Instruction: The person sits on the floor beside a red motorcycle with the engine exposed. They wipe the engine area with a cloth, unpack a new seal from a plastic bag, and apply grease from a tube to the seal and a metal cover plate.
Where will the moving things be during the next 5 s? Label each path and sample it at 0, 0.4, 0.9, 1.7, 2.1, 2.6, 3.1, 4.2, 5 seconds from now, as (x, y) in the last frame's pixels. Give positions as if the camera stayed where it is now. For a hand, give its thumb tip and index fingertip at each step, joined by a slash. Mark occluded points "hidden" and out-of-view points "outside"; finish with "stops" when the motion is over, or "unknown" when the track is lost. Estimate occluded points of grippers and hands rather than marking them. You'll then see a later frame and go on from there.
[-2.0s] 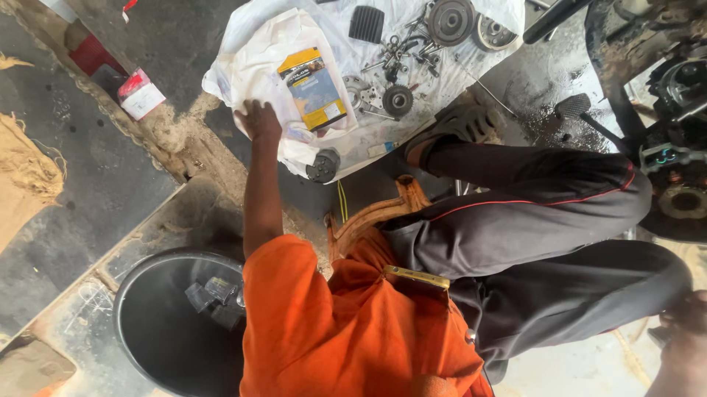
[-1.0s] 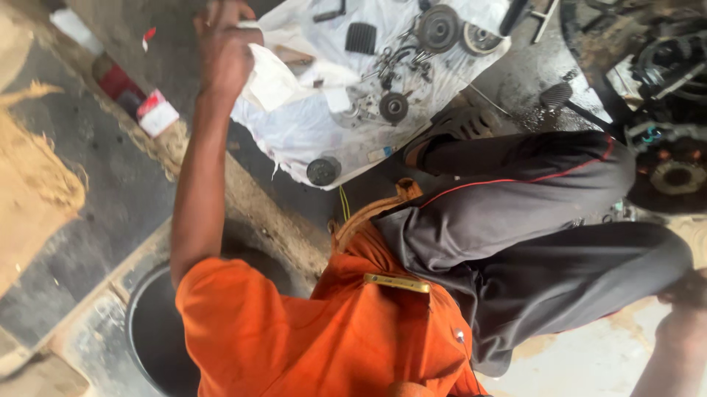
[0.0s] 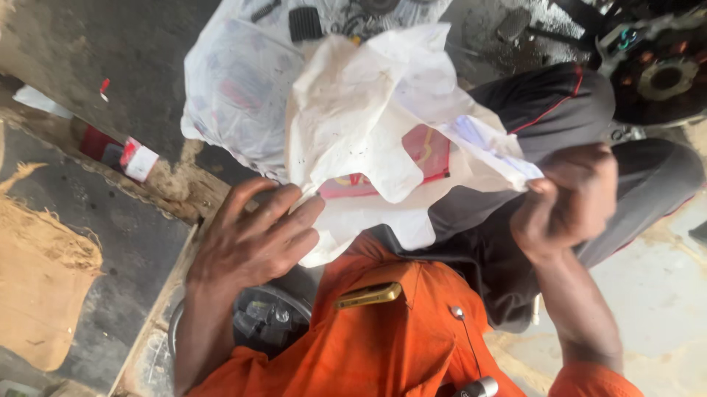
white plastic bag: (381, 127) (383, 108) (389, 99) (382, 99) (369, 79) (395, 99) (404, 88) (239, 75) (291, 98)
left hand: (303, 215)/(294, 225) (335, 197)/(319, 169) (359, 160)/(365, 144) (346, 122)/(344, 122) (322, 81)/(315, 91) (365, 148)/(369, 140) (442, 96)/(446, 76) (202, 55)/(202, 55) (419, 74)/(422, 67)
right hand: (542, 160)/(546, 161) (523, 144)/(535, 145) (498, 162)/(506, 166) (491, 168)/(499, 172) (481, 163)/(493, 168) (492, 183)/(500, 181) (480, 158)/(489, 165) (332, 29)/(326, 19) (480, 106)/(482, 81)

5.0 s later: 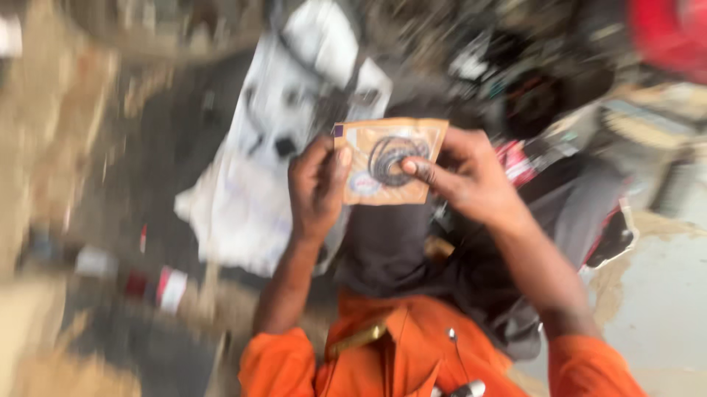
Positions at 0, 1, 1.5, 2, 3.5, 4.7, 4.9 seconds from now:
tan and clear seal packet: (389, 161) (497, 147) (497, 158) (514, 183) (502, 141) (486, 336) (386, 273)
bunch of black rubber O-rings: (395, 161) (473, 157) (476, 166) hidden hidden hidden hidden
left hand: (343, 155)/(349, 150) (517, 120)/(517, 109) (509, 138)/(505, 126) (523, 182)/(528, 163) (442, 148)/(446, 140) (387, 363)/(400, 351) (331, 229)/(338, 234)
right hand: (404, 164)/(402, 145) (448, 184)/(457, 132) (443, 188)/(449, 146) (513, 182)/(514, 178) (524, 166)/(581, 117) (626, 394)/(550, 371) (473, 328)/(457, 298)

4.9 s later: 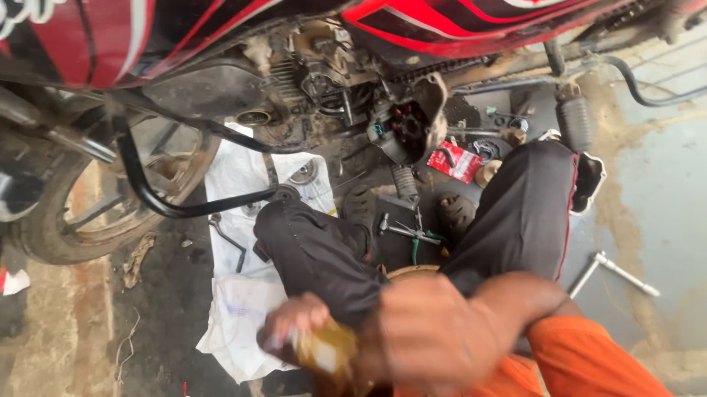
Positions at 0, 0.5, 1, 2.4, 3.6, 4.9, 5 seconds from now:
tan and clear seal packet: (327, 351) (356, 189) (371, 177) (391, 181) (365, 175) (346, 181) (350, 183)
bunch of black rubber O-rings: hidden hidden hidden hidden (367, 172) (348, 180) (351, 182)
left hand: (284, 327)/(293, 327) (335, 203)/(332, 187) (364, 171)/(372, 159) (378, 168)/(376, 178) (346, 158)/(380, 152) (318, 174)/(335, 175) (319, 175)/(337, 175)
right hand: (389, 379)/(367, 356) (368, 192)/(357, 180) (390, 165)/(383, 151) (391, 167)/(402, 161) (387, 196)/(383, 182) (372, 201)/(351, 175) (379, 202)/(350, 173)

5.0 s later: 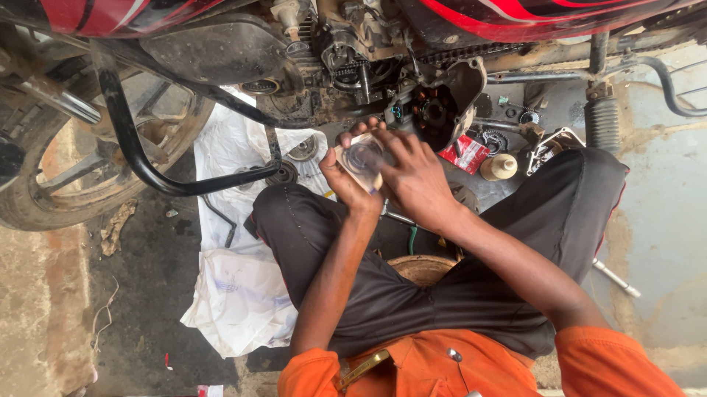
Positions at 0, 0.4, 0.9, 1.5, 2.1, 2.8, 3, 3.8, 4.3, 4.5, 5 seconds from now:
tan and clear seal packet: (362, 161) (356, 164) (353, 169) (356, 168) (318, 201) (321, 195) (321, 198) (325, 218) (336, 215) stops
bunch of black rubber O-rings: (363, 160) (361, 164) (357, 173) (359, 174) (309, 224) (355, 228) (360, 226) hidden hidden hidden hidden
left hand: (330, 149)/(349, 152) (322, 154)/(343, 150) (318, 158)/(342, 138) (320, 157)/(343, 142) (272, 206)/(289, 183) (280, 198)/(293, 178) (280, 199)/(294, 181) (276, 227)/(292, 202) (288, 230)/(303, 201) stops
right hand: (390, 182)/(364, 151) (379, 189)/(368, 168) (378, 203)/(374, 187) (382, 202)/(385, 189) (348, 241)/(335, 226) (388, 242)/(372, 227) (395, 239)/(382, 226) (350, 238)/(337, 218) (355, 242)/(334, 220) (358, 240)/(344, 222) (362, 238)/(348, 225)

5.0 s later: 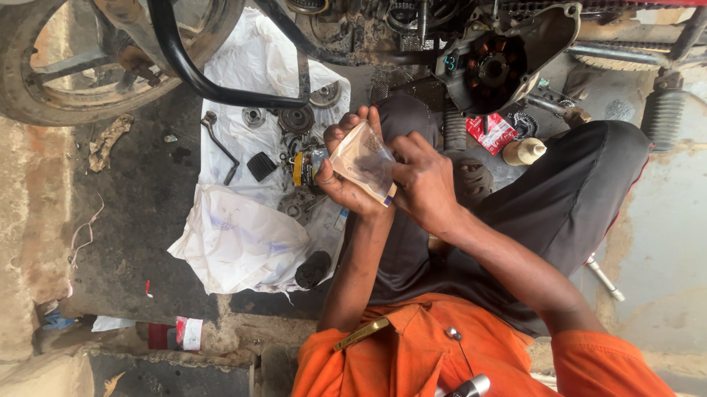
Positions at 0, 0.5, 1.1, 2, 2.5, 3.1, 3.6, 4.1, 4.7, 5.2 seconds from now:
white plastic bag: (241, 239) (241, 239) (241, 239) (241, 239) (241, 239) (241, 239) (227, 243) (237, 244) stops
tan and clear seal packet: (363, 162) (372, 167) (500, 163) (495, 138) stops
small blue and white tube: hidden hidden hidden hidden hidden hidden (350, 225) hidden hidden (379, 213)
left hand: (324, 161)/(342, 137) (351, 169)/(362, 132) (360, 182)/(346, 162) (366, 176)/(362, 165) (343, 166)/(333, 151) (279, 214)/(277, 208) (283, 239)/(281, 242) (357, 211)/(340, 203) (332, 196)/(324, 198) (395, 215)/(395, 196)
right hand: (390, 187)/(381, 171) (411, 192)/(411, 180) (516, 208)/(511, 197) (461, 196)/(455, 189) (426, 158)/(422, 153) (488, 173)/(489, 168) (520, 179)/(519, 173) (518, 175)/(514, 170) (500, 171)/(492, 178) outside/(697, 365)

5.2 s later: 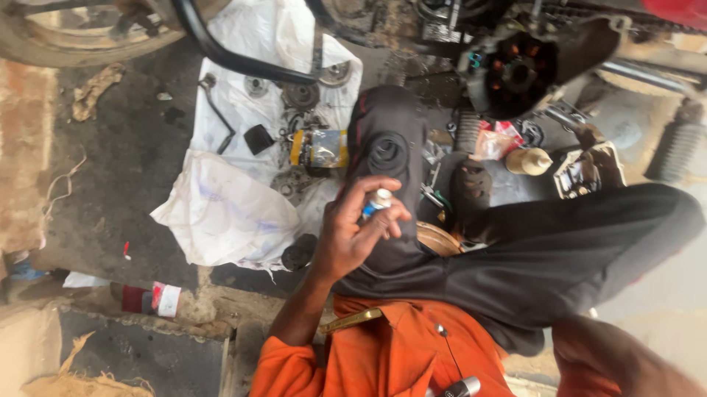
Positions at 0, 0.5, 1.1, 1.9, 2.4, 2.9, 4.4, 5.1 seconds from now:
small blue and white tube: (376, 204) (441, 210) (457, 228) (487, 249) (455, 190) (470, 204) (434, 208) (448, 215)
grey-brown rag: hidden (693, 249) (478, 225) (535, 252) outside hidden hidden hidden
left hand: (392, 209)/(394, 190) (450, 218)/(456, 201) (466, 234)/(466, 235) (509, 273)/(512, 262) (463, 183)/(472, 174) (477, 210)/(479, 201) (433, 191)/(447, 202) (452, 208)/(459, 213)
right hand: (688, 394)/(648, 384) (702, 193)/(673, 196) (488, 239)/(488, 224) (567, 255)/(555, 225) outside (565, 230)/(557, 231) (502, 215)/(492, 199) (499, 203)/(493, 190)

